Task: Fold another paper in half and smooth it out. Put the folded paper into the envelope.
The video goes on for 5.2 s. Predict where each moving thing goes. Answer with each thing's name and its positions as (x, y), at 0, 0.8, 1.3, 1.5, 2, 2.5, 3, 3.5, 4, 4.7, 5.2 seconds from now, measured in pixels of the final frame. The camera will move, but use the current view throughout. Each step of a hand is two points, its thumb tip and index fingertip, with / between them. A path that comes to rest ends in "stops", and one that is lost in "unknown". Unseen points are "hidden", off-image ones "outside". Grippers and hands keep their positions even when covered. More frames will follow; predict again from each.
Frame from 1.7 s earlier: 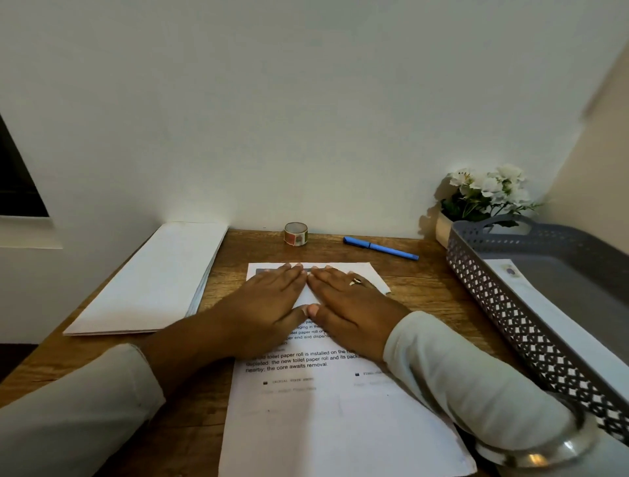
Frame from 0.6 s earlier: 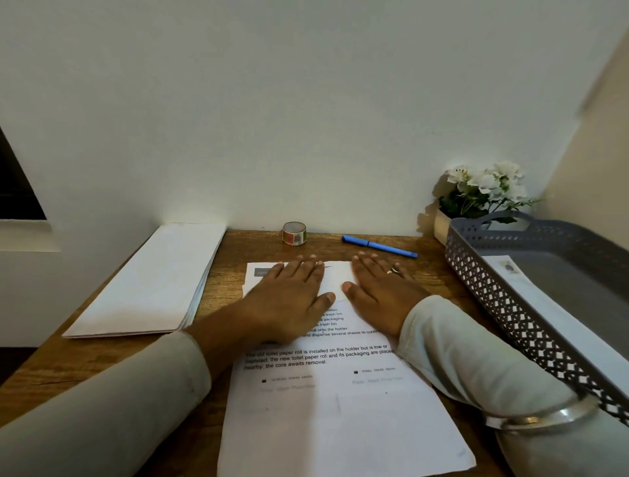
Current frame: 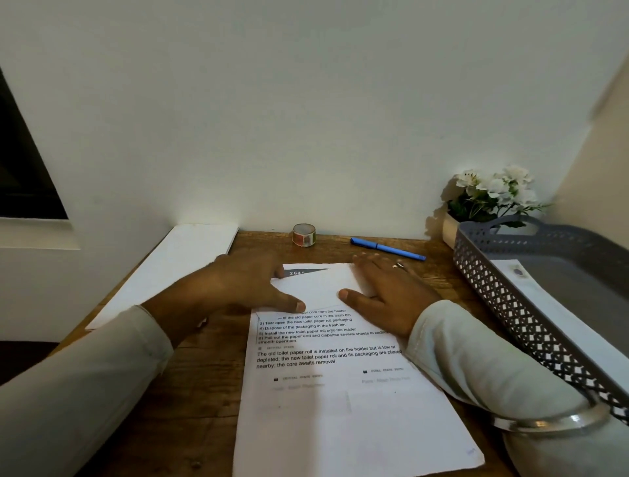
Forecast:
folded white paper: (322, 289) (316, 283) (326, 252) (341, 241) (346, 273) (358, 311) (318, 272) (325, 261) (337, 269) (326, 287) (323, 314)
left hand: (308, 307)/(288, 275) (297, 278)/(293, 264) (300, 208)/(287, 176) (303, 217)/(293, 190) (298, 209)/(300, 222) (326, 240)/(329, 240) (273, 188)/(275, 215) (279, 212)/(281, 214) (288, 222)/(267, 234) (283, 209)/(272, 221) (223, 296)/(226, 283)
right hand: (340, 290)/(349, 257) (332, 295)/(335, 254) (334, 264)/(339, 259) (343, 245)/(343, 239) (335, 258)/(333, 264) (329, 246)/(342, 274) (335, 259)/(354, 285) (350, 252)/(357, 248) (346, 261)/(343, 254) (339, 275)/(326, 270) (328, 303)/(311, 282)

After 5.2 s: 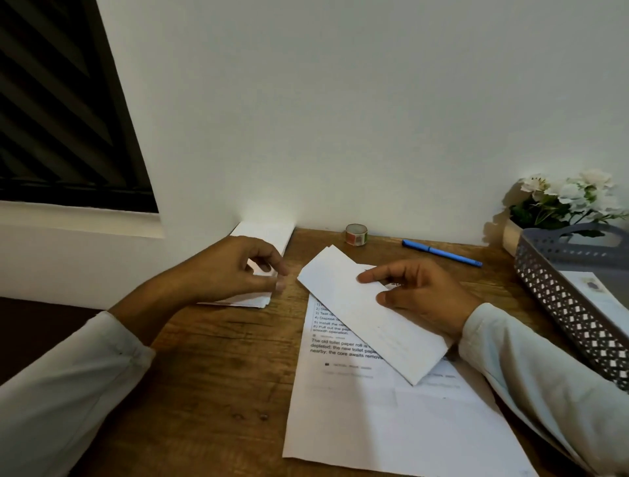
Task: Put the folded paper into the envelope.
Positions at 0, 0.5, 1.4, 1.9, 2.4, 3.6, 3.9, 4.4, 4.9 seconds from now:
folded white paper: (371, 310) (368, 315) (393, 287) (405, 286) (401, 290) (405, 288) (410, 281) (418, 289) (413, 300)
white envelope: (255, 251) (234, 266) (280, 252) (304, 273) (301, 271) (293, 263) (294, 254) (287, 259) (269, 261)
left hand: (283, 284)/(285, 273) (246, 298)/(250, 292) (326, 283)/(334, 259) (337, 293)/(345, 275) (332, 329)/(337, 308) (324, 269)/(337, 270) (326, 273)/(339, 253) (347, 284)/(356, 262) (340, 281)/(345, 249)
right hand: (377, 299)/(361, 279) (373, 304)/(359, 284) (401, 278)/(391, 259) (411, 272)/(404, 259) (407, 276)/(400, 263) (410, 275)/(402, 261) (415, 272)/(407, 252) (422, 273)/(410, 259) (410, 279)/(397, 267)

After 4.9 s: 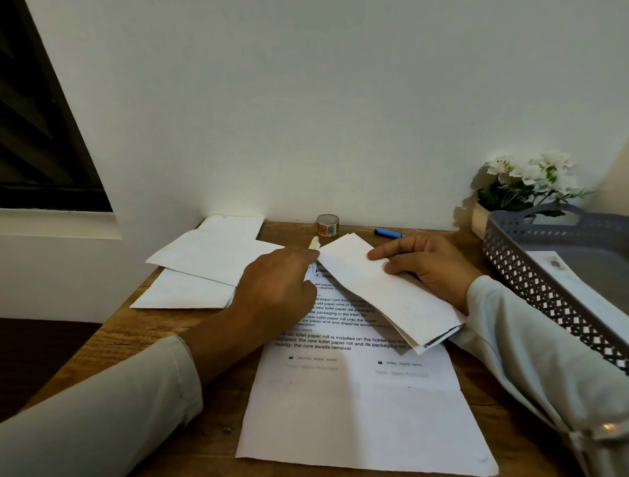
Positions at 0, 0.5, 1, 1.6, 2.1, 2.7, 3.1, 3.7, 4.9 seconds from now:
folded white paper: (388, 289) (384, 303) (384, 304) (358, 297) (354, 284) (342, 272) (347, 279) hidden hidden
white envelope: (226, 258) (228, 258) (239, 258) (251, 252) (263, 253) (266, 252) (282, 251) (298, 252) (342, 124)
left hand: (312, 274)/(317, 240) (309, 274)/(319, 239) (312, 275)/(324, 242) (306, 269)/(319, 246) (316, 279)/(328, 248) (324, 284)/(337, 251) (336, 290)/(356, 254) (351, 296)/(374, 249) (304, 48)/(308, 47)
right hand: (385, 268)/(371, 256) (379, 282)/(362, 272) (377, 281)/(359, 272) (370, 288)/(357, 265) (364, 270)/(362, 251) (352, 274)/(358, 252) (350, 274)/(346, 256) (359, 269)/(344, 264) (379, 125)/(375, 103)

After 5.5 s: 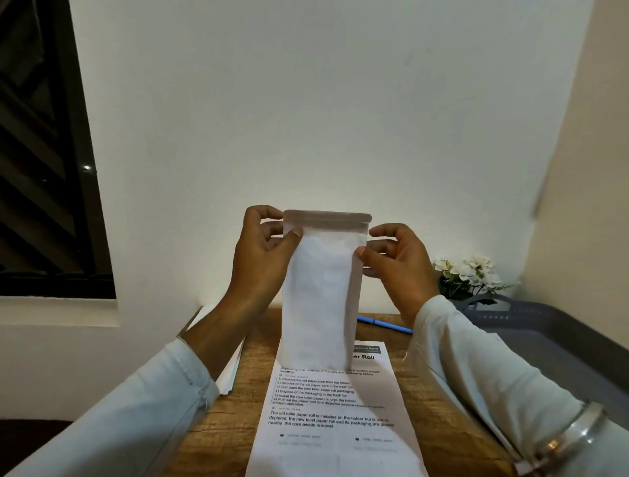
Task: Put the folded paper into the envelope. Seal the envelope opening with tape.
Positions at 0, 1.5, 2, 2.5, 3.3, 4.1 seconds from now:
white envelope: (322, 290) (363, 402) (352, 416) (357, 411) (346, 418) (355, 414)
left hand: (297, 225)/(282, 216) (288, 355)/(287, 353) (290, 362)/(294, 359) (300, 358)/(305, 353) (285, 374)/(290, 367) (285, 372)/(291, 364)
right hand: (362, 249)/(373, 236) (365, 364)/(359, 353) (316, 361)/(307, 363) (323, 348)/(312, 347) (308, 369)/(294, 365) (322, 349)/(311, 347)

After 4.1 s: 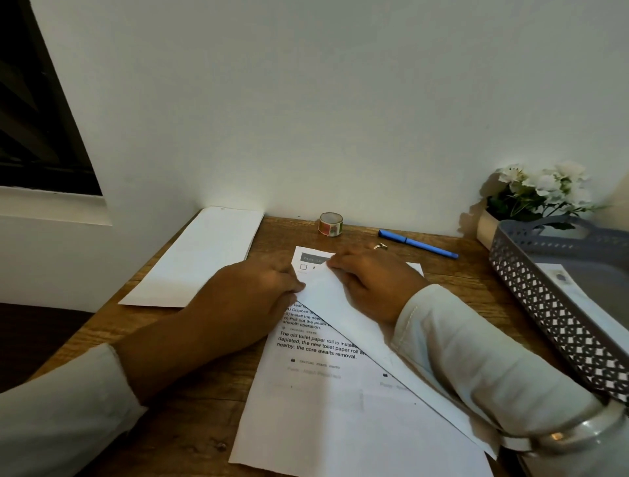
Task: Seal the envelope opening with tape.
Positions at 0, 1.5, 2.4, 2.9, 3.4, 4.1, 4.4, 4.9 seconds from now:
patterned tape roll: (330, 224) (330, 224) (330, 224) (330, 224) (330, 225) (340, 242) (338, 245) (338, 249)
left hand: (296, 293)/(304, 283) (305, 291)/(313, 282) (307, 292)/(319, 276) (303, 293)/(308, 286) (319, 247)/(329, 211) (341, 245)/(340, 247) (347, 249)/(347, 244) (344, 259)/(345, 256)
right hand: (343, 269)/(329, 265) (331, 280)/(312, 274) (341, 273)/(328, 270) (347, 272)/(335, 273) (343, 273)/(326, 266) (342, 248)/(347, 241) (343, 249)/(350, 247) (351, 255)/(355, 254)

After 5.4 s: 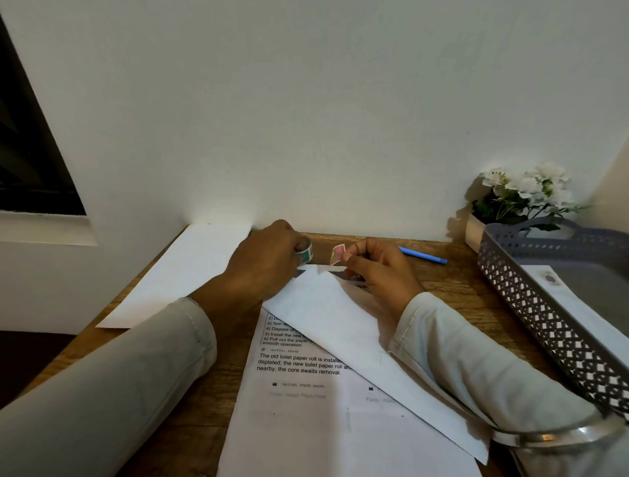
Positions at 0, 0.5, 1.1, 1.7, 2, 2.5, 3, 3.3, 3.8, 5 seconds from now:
patterned tape roll: (302, 251) hidden hidden (303, 235) stops
small pink and green tape piece: (338, 255) (342, 251) (335, 259) (333, 266) (331, 268) (330, 267) (331, 267) (332, 268) (331, 265) (321, 272)
left hand: (302, 252)/(304, 247) (342, 245)/(337, 216) (335, 256)/(342, 231) (309, 272)/(317, 266) (316, 270)/(326, 258) (328, 268)/(332, 258) (330, 263)/(333, 262) (335, 262)/(333, 264) (330, 250)/(330, 265) (315, 261)/(322, 256)
right hand: (339, 253)/(342, 260) (342, 251)/(346, 258) (335, 262)/(348, 249) (340, 272)/(343, 265) (336, 268)/(340, 267) (339, 267)/(343, 265) (337, 267)/(344, 264) (333, 264)/(345, 261) (331, 268)/(340, 264) (327, 278)/(311, 268)

